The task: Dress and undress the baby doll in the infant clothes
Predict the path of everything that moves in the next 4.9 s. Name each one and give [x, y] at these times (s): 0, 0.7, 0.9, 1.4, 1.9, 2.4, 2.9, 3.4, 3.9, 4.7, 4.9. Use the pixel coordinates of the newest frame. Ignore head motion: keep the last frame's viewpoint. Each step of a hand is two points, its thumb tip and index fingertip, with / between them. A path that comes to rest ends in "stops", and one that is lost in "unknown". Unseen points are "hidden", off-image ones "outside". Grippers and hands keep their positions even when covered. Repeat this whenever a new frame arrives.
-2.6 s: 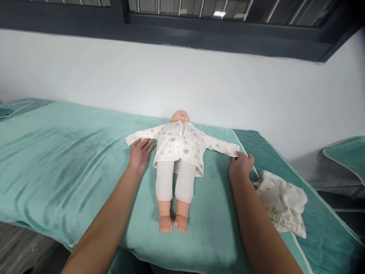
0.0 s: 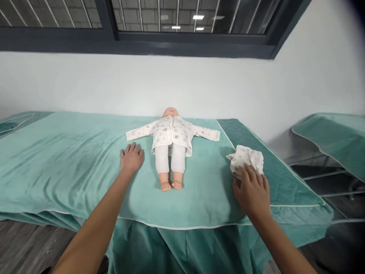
white printed baby pants: [246, 161] [189, 162] [183, 157] [157, 154] [149, 186] [151, 202] [153, 187] [158, 186] [161, 180] [170, 195] [172, 192]
left hand: [143, 150]/[142, 145] [190, 180]/[183, 140] [172, 152]/[172, 136] [127, 95]/[118, 99] [155, 175]/[157, 175] [146, 151]/[162, 159] [151, 160]/[158, 148] [152, 176]/[162, 163] [162, 169]/[170, 163] [175, 177]/[177, 178] [181, 175]/[183, 176]
right hand: [235, 178]/[236, 167] [190, 145]/[189, 126] [189, 117]/[176, 96] [185, 115]/[165, 115] [166, 146]/[165, 150] [157, 149]/[151, 158] [152, 174]/[149, 173] [166, 146]/[156, 149] [178, 144]/[164, 142] [181, 180]/[178, 179] [188, 177]/[184, 172]

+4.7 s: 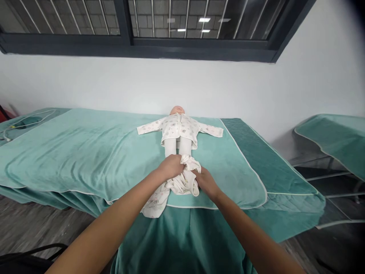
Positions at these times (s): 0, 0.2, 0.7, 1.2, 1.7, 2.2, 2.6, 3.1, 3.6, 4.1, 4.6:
white printed baby pants: [178, 181] [180, 178] [178, 166] [178, 157] [174, 153] [180, 148] [181, 147] [182, 147] [184, 149] stops
left hand: [183, 164]/[185, 166] [190, 161]/[191, 163] [186, 154]/[185, 151] [181, 142]/[181, 139] [177, 138]/[175, 140] [184, 137]/[182, 140] [184, 127]/[184, 132] [181, 131]/[182, 132] [186, 139]/[184, 140] [182, 135]/[183, 139] [179, 137]/[181, 140]
right hand: [189, 166]/[185, 167] [195, 164]/[191, 161] [197, 155]/[195, 150] [197, 145]/[195, 142] [188, 142]/[188, 138] [186, 133]/[189, 133] [184, 141]/[184, 142] [181, 138]/[177, 138] [183, 131]/[177, 130] [182, 135]/[176, 133] [182, 144]/[173, 142]

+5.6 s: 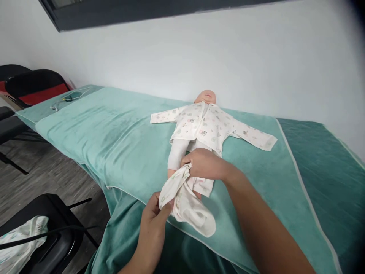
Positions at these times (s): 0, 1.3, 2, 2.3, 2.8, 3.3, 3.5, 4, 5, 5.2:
white printed baby pants: [188, 192] [182, 162] [183, 161] [185, 160] [188, 162] stops
white printed baby shirt: [202, 126] [202, 126] [202, 126] [202, 126] [202, 119] [202, 120] [203, 119] [207, 118] [213, 129] [213, 129]
left hand: [172, 196]/[173, 198] [173, 136]/[173, 135] [167, 154]/[162, 164] [167, 151]/[163, 159] [186, 132]/[184, 128] [189, 133]/[192, 129] [182, 132]/[191, 125] [178, 112]/[180, 121] [153, 125]/[152, 125] [152, 127]/[153, 125]
right hand: [188, 173]/[188, 176] [186, 149]/[185, 147] [186, 147]/[184, 147] [186, 145]/[184, 146] [208, 136]/[202, 135] [202, 137]/[204, 138] [206, 134]/[207, 136] [212, 130]/[216, 134] [266, 148]/[259, 142] [274, 160]/[265, 154]

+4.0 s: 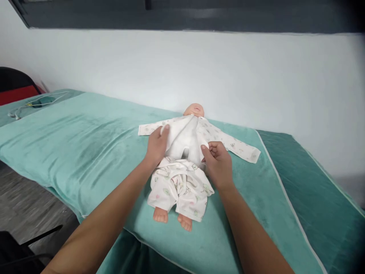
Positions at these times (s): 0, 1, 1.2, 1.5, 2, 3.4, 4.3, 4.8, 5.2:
white printed baby shirt: [197, 132] [202, 142] [202, 142] [202, 143] [202, 143] [218, 144] stops
left hand: [167, 126]/[169, 135] [139, 138]/[139, 136] [139, 139]/[139, 137] [137, 141]/[138, 138] [139, 143]/[139, 140] [166, 156]/[161, 158] [165, 149]/[163, 152] [166, 152]/[165, 149] [164, 157]/[166, 148]
right hand: [203, 146]/[206, 149] [253, 163]/[246, 156] [261, 174]/[252, 167] [254, 176]/[246, 173] [250, 176]/[245, 176] [208, 160]/[212, 163] [201, 163]/[206, 161] [196, 169]/[201, 161] [193, 165]/[191, 157]

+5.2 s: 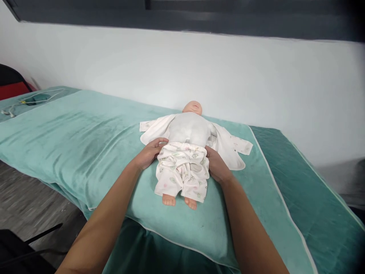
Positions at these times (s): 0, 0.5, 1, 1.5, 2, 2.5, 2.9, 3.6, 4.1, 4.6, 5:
left hand: [167, 150]/[169, 142] [166, 157]/[170, 142] [168, 157]/[172, 140] [171, 133]/[173, 136] [169, 137]/[171, 135] [172, 138]/[170, 137] [170, 127]/[167, 128] [175, 129]/[177, 136] [176, 130]/[178, 134] stops
right hand: [194, 156]/[192, 150] [198, 153]/[197, 147] [197, 152]/[199, 147] [202, 150]/[204, 142] [202, 151]/[204, 148] [200, 149]/[204, 151] [205, 131]/[209, 134] [202, 143]/[203, 142] [204, 139]/[208, 144] [202, 147]/[204, 145] [199, 145]/[205, 144]

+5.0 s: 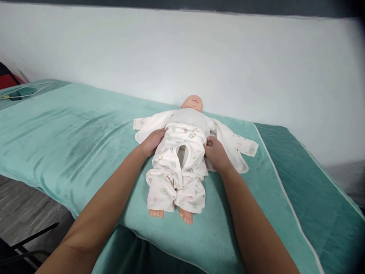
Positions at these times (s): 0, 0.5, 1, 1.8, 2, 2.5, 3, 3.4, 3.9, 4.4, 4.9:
left hand: [173, 129]/[176, 132] [172, 130]/[176, 128] [173, 130]/[177, 129] [170, 125]/[176, 129] [170, 125]/[176, 128] [169, 124]/[177, 127] [171, 128]/[177, 125] [169, 136]/[176, 125] [175, 134]/[176, 127] [171, 132]/[169, 128] [170, 129]/[169, 126]

